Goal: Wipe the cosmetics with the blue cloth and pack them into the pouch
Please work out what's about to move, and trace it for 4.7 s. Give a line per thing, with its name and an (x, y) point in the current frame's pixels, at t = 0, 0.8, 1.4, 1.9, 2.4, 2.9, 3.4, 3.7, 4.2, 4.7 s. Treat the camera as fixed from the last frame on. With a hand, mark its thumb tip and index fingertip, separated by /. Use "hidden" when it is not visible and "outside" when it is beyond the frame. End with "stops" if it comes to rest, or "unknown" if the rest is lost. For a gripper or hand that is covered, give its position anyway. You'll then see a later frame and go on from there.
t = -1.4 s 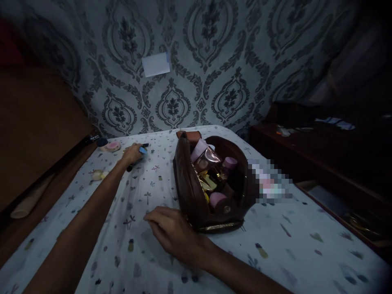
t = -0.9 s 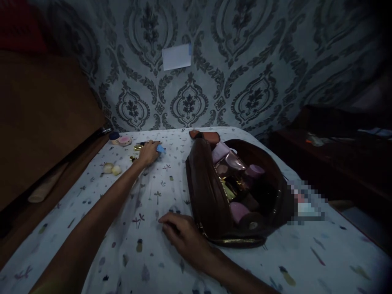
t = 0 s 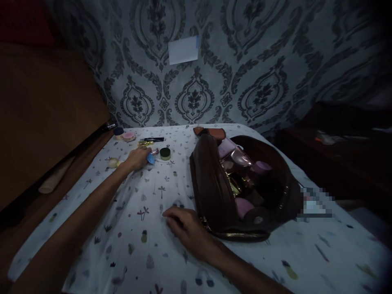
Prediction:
blue cloth: (151, 159) (151, 179) (159, 193) (159, 198) (156, 193) (155, 195) (153, 197) (153, 198) (157, 195) (154, 196)
pink lip gloss tube: (156, 152) (158, 172) (170, 189) (167, 197) (167, 197) (176, 203) (165, 199) stops
left hand: (146, 159)/(151, 155) (149, 181)/(153, 176) (162, 189)/(161, 176) (163, 194)/(162, 189) (158, 186)/(159, 185) (169, 208)/(175, 207) (154, 188)/(157, 188) (156, 192)/(158, 189) (154, 195)/(162, 190) (150, 198)/(157, 199)
right hand: (169, 219)/(161, 219) (170, 220)/(163, 216) (161, 208)/(164, 188) (166, 206)/(163, 184) (168, 209)/(165, 188) (172, 212)/(170, 184) (171, 208)/(167, 200) (167, 206)/(166, 200) (169, 205)/(168, 195) (170, 205)/(166, 200)

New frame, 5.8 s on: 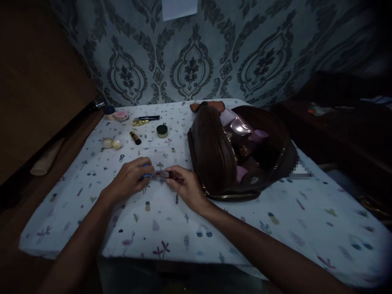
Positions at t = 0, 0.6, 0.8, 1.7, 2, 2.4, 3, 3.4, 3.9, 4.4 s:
blue cloth: (148, 174) (159, 176) (149, 176) (146, 174) (147, 168) (147, 176) (175, 181) (209, 187) (208, 190) (194, 189)
pink lip gloss tube: (161, 174) (167, 174) (161, 175) (160, 176) (164, 169) (165, 169) (181, 164) (264, 176) (333, 148) (283, 127)
left hand: (148, 174)/(153, 177) (158, 176)/(165, 178) (150, 175)/(156, 178) (146, 174)/(152, 176) (156, 172)/(159, 165) (159, 164)/(156, 163) unknown
right hand: (167, 181)/(163, 172) (166, 182)/(163, 171) (166, 181)/(163, 175) (166, 180)/(163, 171) (169, 171)/(171, 167) (169, 174)/(173, 171) (187, 187)/(179, 176) (279, 207)/(281, 195) (330, 167)/(332, 160) (286, 141)/(280, 144)

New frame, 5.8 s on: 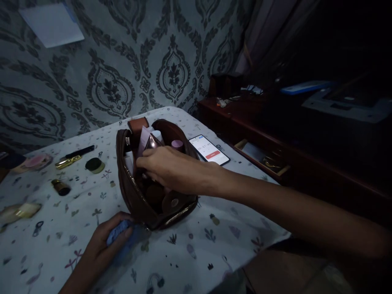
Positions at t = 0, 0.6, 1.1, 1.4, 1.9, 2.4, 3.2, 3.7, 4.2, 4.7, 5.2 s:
blue cloth: (122, 238) (103, 220) (52, 183) (56, 186) (92, 226) (79, 239) (72, 251) (53, 253) (50, 261) (47, 262) (58, 253)
gold and black cosmetic bottle: (60, 187) (60, 187) (64, 183) (66, 181) (105, 219) (102, 259) (101, 253) (76, 242) (76, 247) (78, 244) (72, 236)
left hand: (132, 227)/(135, 222) (109, 204)/(113, 204) (63, 180)/(51, 182) (69, 187)/(61, 183) (98, 219)/(100, 207) (91, 226)/(90, 237) (86, 228)/(90, 233) (60, 221)/(68, 218) (58, 219)/(57, 229) (54, 221)/(55, 228) (48, 225)/(78, 207)
right hand: (149, 170)/(145, 176) (110, 271)/(119, 279) (81, 262)/(78, 265) (96, 246)/(88, 244) (99, 212)/(96, 213) (92, 248)/(94, 253) (74, 238)/(94, 223) (62, 265)/(84, 249) (55, 276)/(84, 254) (64, 269)/(86, 252) (58, 266)/(81, 244)

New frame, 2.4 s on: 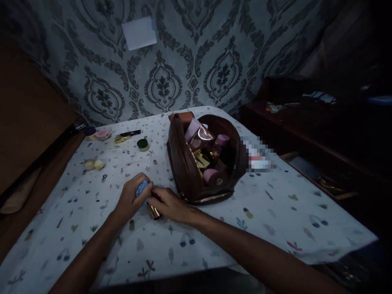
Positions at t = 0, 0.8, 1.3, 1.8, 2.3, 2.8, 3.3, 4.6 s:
blue cloth: (142, 189) (137, 195) (128, 191) (127, 195) (127, 195) (131, 193) (135, 189) (139, 188)
gold and black cosmetic bottle: (153, 209) (154, 204) (140, 190) (139, 194) (140, 193) (138, 185) (145, 181) (150, 198)
left hand: (151, 183)/(148, 191) (148, 183)/(147, 188) (135, 172)/(135, 174) (133, 171)/(130, 178) (133, 171)/(129, 177) (131, 171)/(141, 168) (144, 180)/(147, 170) (145, 182)/(141, 185)
right hand: (148, 199)/(150, 202) (145, 185)/(147, 184) (139, 198)/(143, 198) (133, 204)/(142, 201) (136, 202)/(144, 200) (138, 197)/(142, 193) (142, 190)/(151, 192) (144, 191)/(151, 187)

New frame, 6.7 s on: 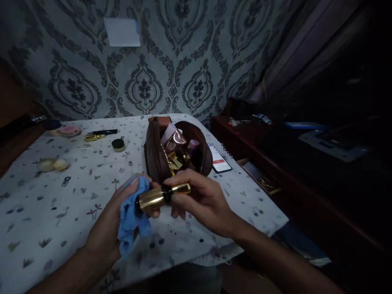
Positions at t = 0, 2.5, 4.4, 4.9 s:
gold and black cosmetic bottle: (162, 196) (181, 179) stops
round pink compact: (70, 131) (70, 131) hidden (78, 144)
left hand: (144, 175)/(151, 181) (166, 212)/(181, 198) unknown
right hand: (173, 196)/(165, 187) (195, 172)/(192, 178) (130, 222)/(122, 224) (127, 216)/(118, 220)

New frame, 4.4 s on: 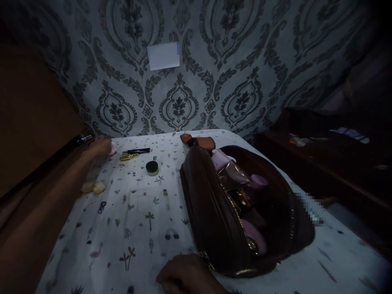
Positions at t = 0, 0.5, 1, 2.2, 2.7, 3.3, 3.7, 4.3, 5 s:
blue cloth: hidden hidden hidden (112, 190) (114, 222) (149, 217) (132, 216) (130, 221) (133, 220)
round pink compact: hidden (113, 165) (116, 178) (130, 195) (138, 219) (137, 231) (136, 242) (149, 226) (138, 249)
right hand: (167, 288)/(156, 289) (165, 286)/(154, 288) (163, 287)/(153, 288) outside (154, 256)/(151, 224) (148, 237)/(153, 200) (133, 251)/(141, 212) (139, 233)/(152, 203) (143, 238)/(144, 217)

